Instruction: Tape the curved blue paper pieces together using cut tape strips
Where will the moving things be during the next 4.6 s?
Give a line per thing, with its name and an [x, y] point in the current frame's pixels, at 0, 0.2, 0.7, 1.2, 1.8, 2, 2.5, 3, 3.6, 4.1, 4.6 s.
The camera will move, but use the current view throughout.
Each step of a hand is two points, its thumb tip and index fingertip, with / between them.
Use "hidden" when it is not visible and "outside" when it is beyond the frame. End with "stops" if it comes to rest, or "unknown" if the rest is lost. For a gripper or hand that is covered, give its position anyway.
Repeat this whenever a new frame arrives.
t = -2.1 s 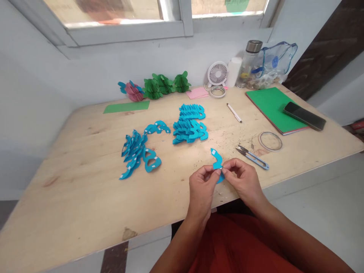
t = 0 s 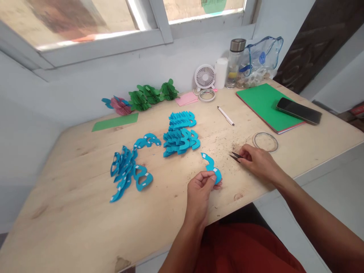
curved blue paper piece: [212, 168] [213, 167] [213, 163] [209, 166] [216, 171] [216, 172] [205, 174] [197, 172] [201, 163] [204, 157] [198, 163]
blue-handled thread snips: [241, 160] [245, 171] [240, 190] [244, 187] [267, 157] stops
left hand: [218, 175]/[215, 175] [216, 173]/[208, 172] [221, 177]/[224, 174] [214, 175]/[215, 176] [221, 181]/[221, 182] [221, 185]/[222, 186] [212, 188]/[212, 185] [210, 190]/[208, 185] [218, 187]/[212, 177] [223, 184]/[218, 171] [206, 182]/[208, 169]
right hand: [241, 159]/[242, 159] [238, 165]/[241, 165] [230, 185]/[234, 180] [236, 182]/[239, 175] [265, 145]/[264, 143] [234, 173]/[231, 175] [218, 190]/[211, 191] [215, 185]/[218, 196] [222, 184]/[225, 189] [228, 183]/[234, 191] [219, 174]/[223, 180]

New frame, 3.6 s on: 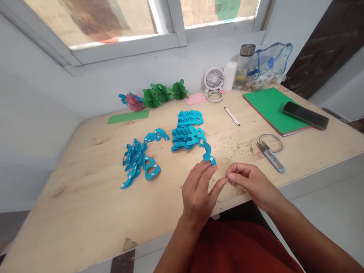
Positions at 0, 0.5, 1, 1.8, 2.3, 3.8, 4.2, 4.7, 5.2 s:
curved blue paper piece: [208, 155] [211, 150] [205, 156] [203, 159] [207, 158] [209, 159] [205, 159] [209, 161] [201, 169]
left hand: [223, 178]/[218, 168] [227, 176]/[223, 163] [211, 174]/[213, 162] [209, 175]/[211, 176] [213, 176]/[215, 171] [210, 177]/[214, 177] [208, 173]/[211, 174] [212, 177]/[216, 179] [203, 172]/[198, 162]
right hand: [227, 175]/[229, 181] [232, 174]/[238, 183] [225, 167]/[228, 173] [211, 170]/[211, 176] [214, 172]/[214, 177] [214, 174]/[208, 178] [219, 169]/[215, 172] [214, 172]/[213, 179] [211, 179]/[211, 183]

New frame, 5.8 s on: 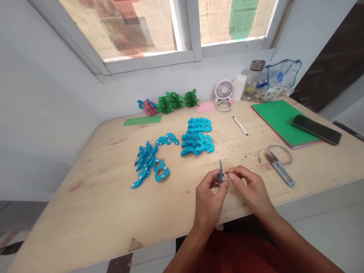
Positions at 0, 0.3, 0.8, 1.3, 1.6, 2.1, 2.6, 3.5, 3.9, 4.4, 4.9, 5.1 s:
curved blue paper piece: [221, 173] [229, 174] [228, 178] [221, 183] [224, 183] [230, 190] [227, 195] [221, 183] [220, 182] [217, 184] [220, 183] [218, 178]
left hand: [228, 182]/[226, 172] [234, 184]/[233, 173] [230, 189]/[230, 176] [218, 194]/[225, 180] [221, 196]/[228, 180] [230, 190]/[234, 181] [232, 192]/[229, 194] [224, 179]/[221, 178] [223, 179]/[220, 177] [220, 180]/[217, 181] [224, 179]/[219, 175] [221, 178]/[216, 167]
right hand: [230, 175]/[227, 179] [232, 174]/[231, 177] [231, 172]/[230, 178] [224, 178]/[224, 176] [225, 181]/[224, 179] [232, 181]/[231, 178] [228, 180]/[225, 174] [239, 148]/[236, 149] [216, 143]/[215, 144] [235, 140]/[233, 141] [289, 151]/[288, 151] [281, 160]/[280, 158]

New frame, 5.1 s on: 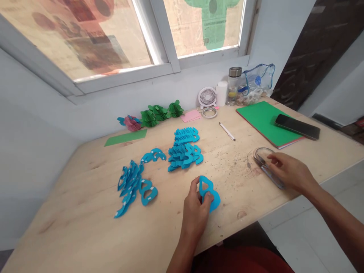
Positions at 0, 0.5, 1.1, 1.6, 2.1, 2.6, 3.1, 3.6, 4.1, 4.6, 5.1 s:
curved blue paper piece: [208, 193] [207, 179] stops
blue-handled thread snips: [269, 172] [270, 169] [276, 165] [277, 175] [273, 206] [269, 196] [265, 191] [251, 194] [250, 195] [253, 196] [260, 198]
thin roll of white tape: [265, 157] [265, 157] [267, 157] [264, 162] [244, 190] [247, 182] [238, 186] [233, 206] [233, 207] stops
left hand: [211, 193]/[205, 180] [209, 185]/[202, 169] [232, 195]/[237, 183] [240, 199]/[242, 192] [216, 182]/[232, 177] [229, 199]/[221, 188] [223, 190]/[224, 187] [230, 194]/[234, 190] [231, 193]/[234, 189] [237, 196]/[239, 192] [233, 196]/[237, 191]
right hand: [269, 162]/[269, 160] [266, 171]/[264, 161] [271, 168]/[270, 165] [269, 175]/[268, 176] [261, 200]/[273, 212] [263, 186]/[266, 191] [256, 184]/[255, 185] [236, 193]/[230, 194] [235, 197]/[242, 207] [237, 197]/[238, 206] [245, 196]/[248, 205]

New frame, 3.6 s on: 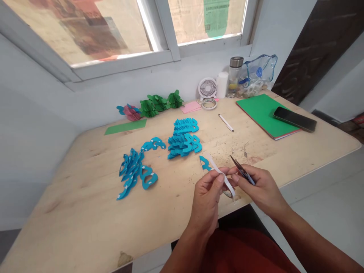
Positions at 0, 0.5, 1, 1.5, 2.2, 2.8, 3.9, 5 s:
blue-handled thread snips: [245, 173] [243, 175] [245, 175] [252, 177] [248, 164] [260, 166] [268, 172] [257, 187]
thin roll of white tape: [227, 187] [228, 188] [229, 189] [227, 190] [221, 185] [227, 189] [230, 200] [231, 213]
left hand: [225, 175]/[229, 172] [226, 175]/[229, 172] [231, 178]/[234, 174] [228, 177]/[232, 174] [241, 191]/[246, 181] [239, 187]/[236, 178] [227, 186]/[227, 194] [239, 203]/[243, 199]
right hand: [231, 175]/[226, 177] [230, 179]/[236, 188] [232, 179]/[232, 187] [239, 178]/[242, 186] [233, 171]/[234, 162] [240, 171]/[242, 160] [245, 176]/[248, 162] [243, 190]/[238, 181]

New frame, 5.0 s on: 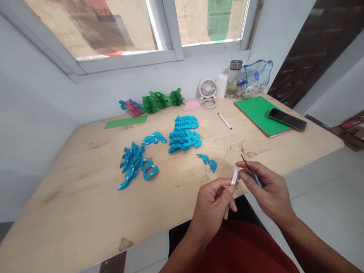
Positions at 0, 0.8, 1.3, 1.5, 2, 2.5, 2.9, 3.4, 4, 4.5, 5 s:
blue-handled thread snips: [253, 173] [269, 168] [254, 174] [246, 179] [241, 188] stops
thin roll of white tape: [229, 196] [225, 200] [223, 203] [222, 204] [223, 206] [223, 206] [223, 205] [225, 205] [220, 200] stops
right hand: [240, 175]/[236, 168] [264, 169]/[255, 165] [254, 169]/[245, 181] [245, 175]/[245, 193] [241, 186]/[252, 209] [240, 186]/[249, 207] [241, 186]/[244, 205] [239, 189]/[236, 203] [237, 194]/[234, 204] [235, 193]/[234, 203] [236, 193]/[233, 200]

